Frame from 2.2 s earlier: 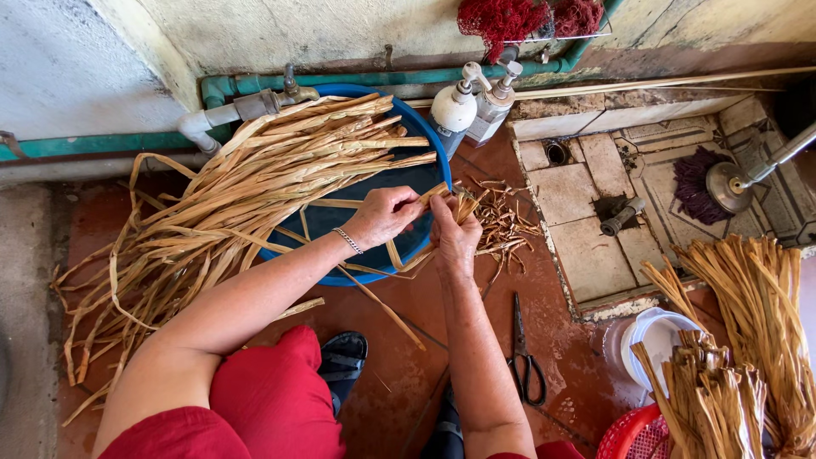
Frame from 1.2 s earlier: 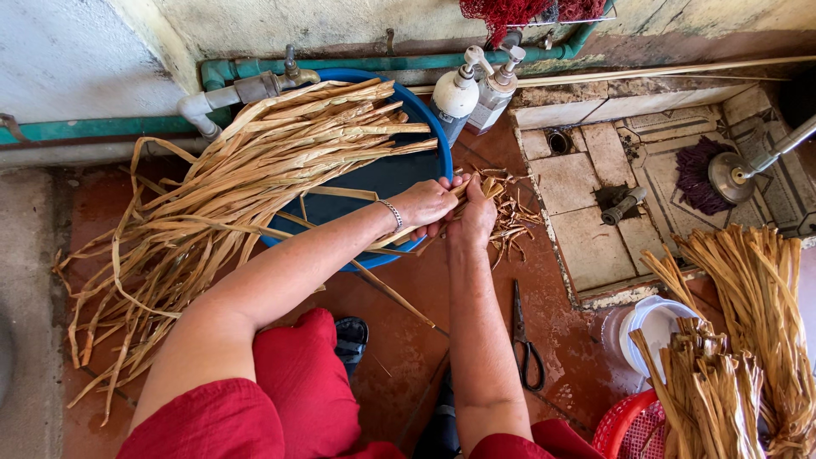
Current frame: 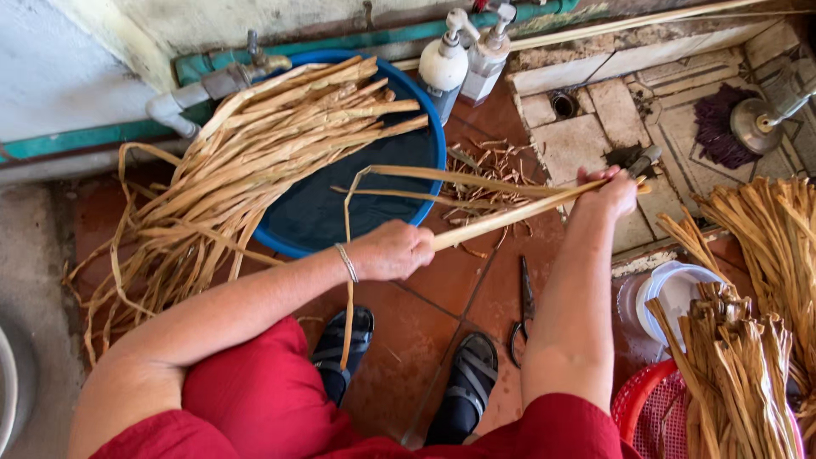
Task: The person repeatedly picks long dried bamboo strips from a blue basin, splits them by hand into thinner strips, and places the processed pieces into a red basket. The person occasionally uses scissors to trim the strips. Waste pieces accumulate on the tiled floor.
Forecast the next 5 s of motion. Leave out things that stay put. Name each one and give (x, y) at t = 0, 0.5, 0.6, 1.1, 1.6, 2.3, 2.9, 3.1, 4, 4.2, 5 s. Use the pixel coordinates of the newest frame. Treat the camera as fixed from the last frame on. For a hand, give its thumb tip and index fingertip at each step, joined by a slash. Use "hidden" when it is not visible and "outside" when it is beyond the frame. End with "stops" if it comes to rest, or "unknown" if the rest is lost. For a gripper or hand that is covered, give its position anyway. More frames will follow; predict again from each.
bunch of dried strips: (510, 210) (530, 228) (534, 228) (533, 232) (519, 175) (457, 199) (450, 185) (439, 194) (514, 154) (548, 165) (602, 160)
left hand: (427, 248)/(418, 266) (392, 262)/(381, 274) (383, 264)/(373, 273) (324, 262)/(314, 265) (294, 226)/(296, 218) (335, 158)/(332, 162) (409, 190)/(413, 191) (431, 174)/(431, 176) (418, 199)/(410, 222) (396, 212)/(385, 235) (320, 208)/(320, 213)
right hand: (628, 174)/(621, 171) (710, 212)/(693, 194) (724, 214)/(709, 196) unknown

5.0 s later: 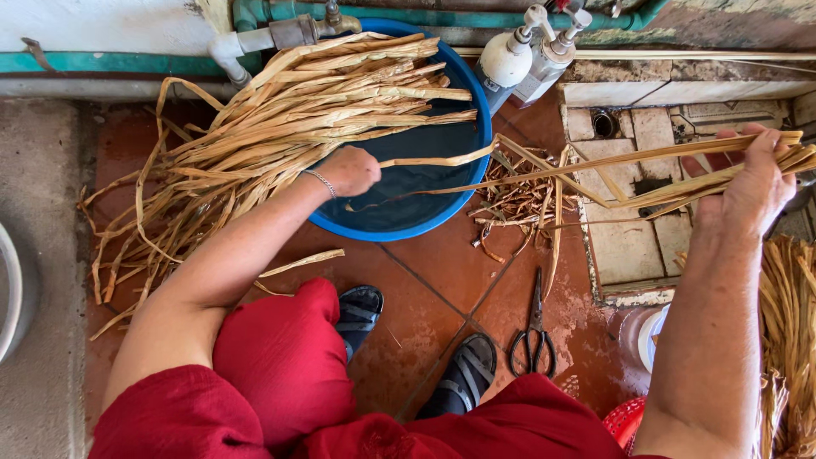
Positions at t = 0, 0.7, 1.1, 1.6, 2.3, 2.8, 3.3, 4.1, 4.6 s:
black scissors: (534, 328) (534, 328) (534, 328) (534, 328) (534, 328) (521, 335) (538, 328) (457, 290) (525, 310)
bunch of dried strips: (682, 181) (709, 266) hidden hidden hidden hidden hidden hidden hidden
short dried strip: (433, 161) (456, 158) (470, 168) (474, 199) (465, 184) (466, 227) (490, 218) (489, 211) (501, 208)
left hand: (369, 179)/(366, 184) (402, 192)/(398, 192) (375, 193)/(367, 190) (393, 213)/(384, 209) (368, 212)/(362, 209) (384, 211)/(381, 208) (408, 204)/(406, 204) (405, 227)/(402, 229) (430, 284)/(435, 270)
right hand: (777, 132)/(754, 134) outside/(785, 268) outside unknown

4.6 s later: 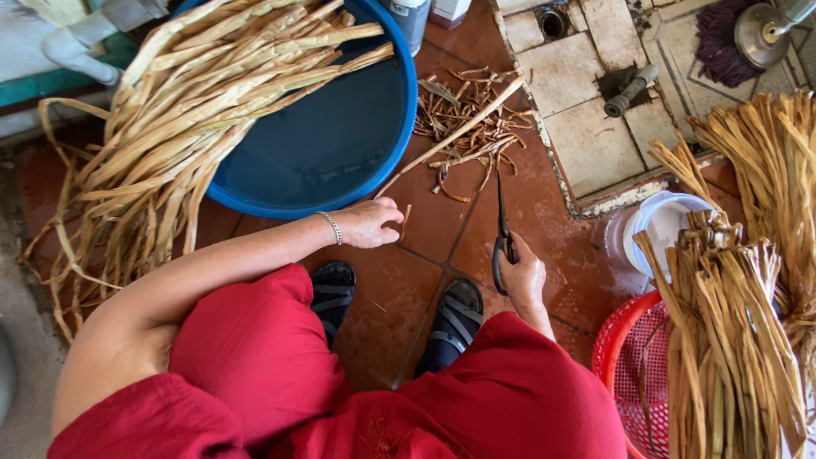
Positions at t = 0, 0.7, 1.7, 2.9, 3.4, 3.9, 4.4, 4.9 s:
black scissors: (504, 240) (491, 216) (491, 228) stops
short dried strip: (451, 138) (475, 116) (706, 260) hidden hidden hidden hidden hidden
bunch of long dried strips: hidden hidden hidden (321, 68) (322, 95) (323, 120) (301, 123) (389, 135)
left hand: (396, 238)/(401, 223) (419, 194)/(419, 170) (395, 265)/(409, 254) (314, 112)/(315, 96) (313, 101)/(314, 94) (351, 116)/(345, 108) (454, 76)/(445, 83) (495, 65)/(482, 95)
right hand: (489, 246)/(507, 231) (489, 244)/(503, 218) (719, 309)/(704, 310) (760, 282)/(758, 276) (421, 140)/(428, 139) (414, 66)/(400, 65) (468, 47)/(435, 38) (510, 49)/(485, 45)

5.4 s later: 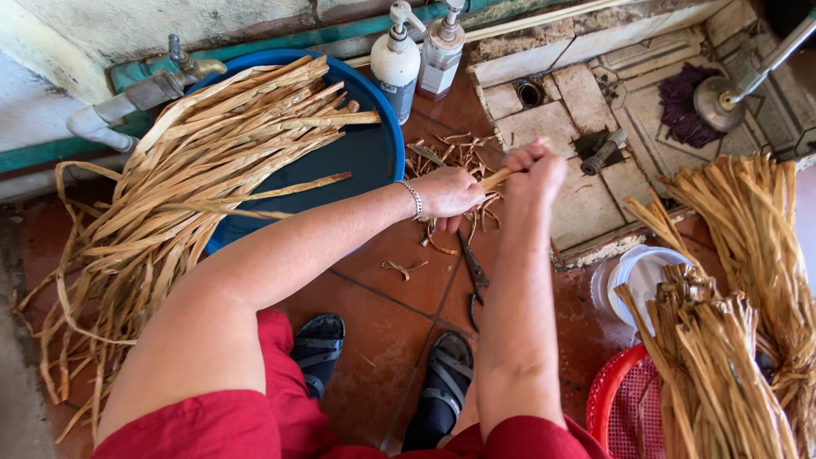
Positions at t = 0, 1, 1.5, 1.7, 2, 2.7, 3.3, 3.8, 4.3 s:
bunch of long dried strips: (491, 182) (502, 244) (483, 227) (460, 188) (424, 160) (412, 200) (470, 198) (484, 211) (412, 171)
left hand: (476, 194)/(463, 215) (364, 267)/(346, 290) (292, 247)/(283, 264) (267, 234)/(254, 237) (305, 188)/(302, 177) (430, 159)/(439, 163) (411, 207)/(394, 228) (336, 231)/(323, 246) (270, 173)/(267, 168)
right hand: (548, 143)/(548, 146) (707, 222)/(694, 196) (704, 171)/(685, 174) (700, 139)/(679, 140) (532, 109)/(511, 115) (445, 144)/(431, 143) (567, 162)/(552, 166) (659, 196)/(640, 191) (489, 114)/(471, 119)

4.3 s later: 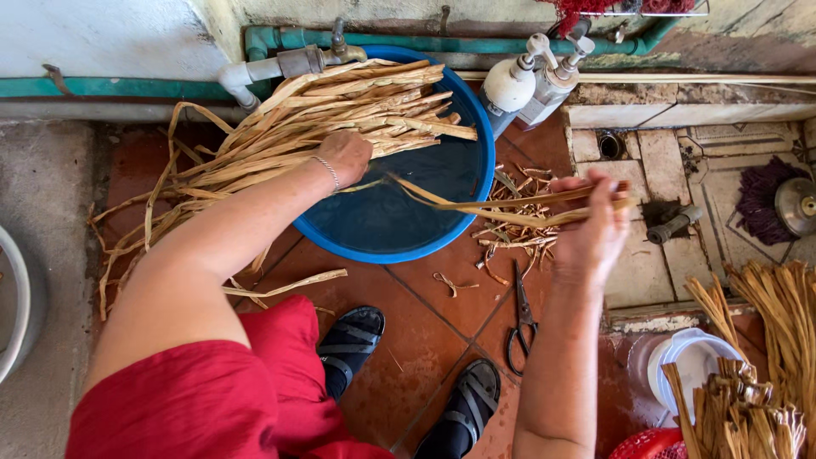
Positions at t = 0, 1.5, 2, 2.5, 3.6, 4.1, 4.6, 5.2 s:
bunch of long dried strips: (516, 210) (502, 208) (530, 227) (553, 267) (580, 279) (578, 264) (581, 242) (451, 248)
left hand: (361, 168)/(357, 163) (511, 212)/(500, 233) (520, 236)/(508, 254) (482, 278)/(464, 290) (371, 247)/(355, 262) (352, 216)/(351, 220) (369, 183)/(367, 186) (409, 165)/(407, 168)
right hand: (615, 179)/(595, 178) (531, 200)/(507, 192) (574, 199)/(569, 200) (686, 268)/(683, 268) unknown

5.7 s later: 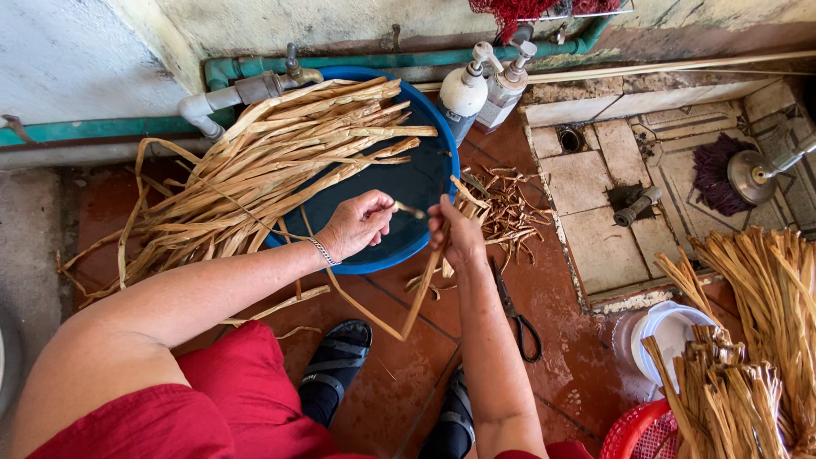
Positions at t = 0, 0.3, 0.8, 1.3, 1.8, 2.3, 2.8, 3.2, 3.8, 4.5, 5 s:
bunch of long dried strips: (433, 255) (436, 242) (434, 239) (511, 239) (539, 232) (434, 248) (447, 245) (446, 244) (505, 244) (557, 237) (455, 218)
left hand: (392, 214)/(393, 214) (394, 237)/(397, 232) (437, 207)/(434, 227) (407, 247)/(390, 256) (324, 181)/(321, 187) (379, 169)/(385, 166) (434, 223)/(430, 216) (467, 204)/(459, 225) (441, 247)/(430, 266) (364, 246)/(358, 249) (339, 170)/(340, 166)
right hand: (444, 194)/(433, 207) (459, 188)/(449, 184) (461, 188)/(448, 187) (615, 225)/(607, 220) (648, 192)/(634, 187) (460, 186)/(458, 189) (475, 195)/(478, 194) (492, 193)/(476, 192) (593, 219)/(582, 216) (737, 238)/(709, 227) (503, 173)/(489, 176)

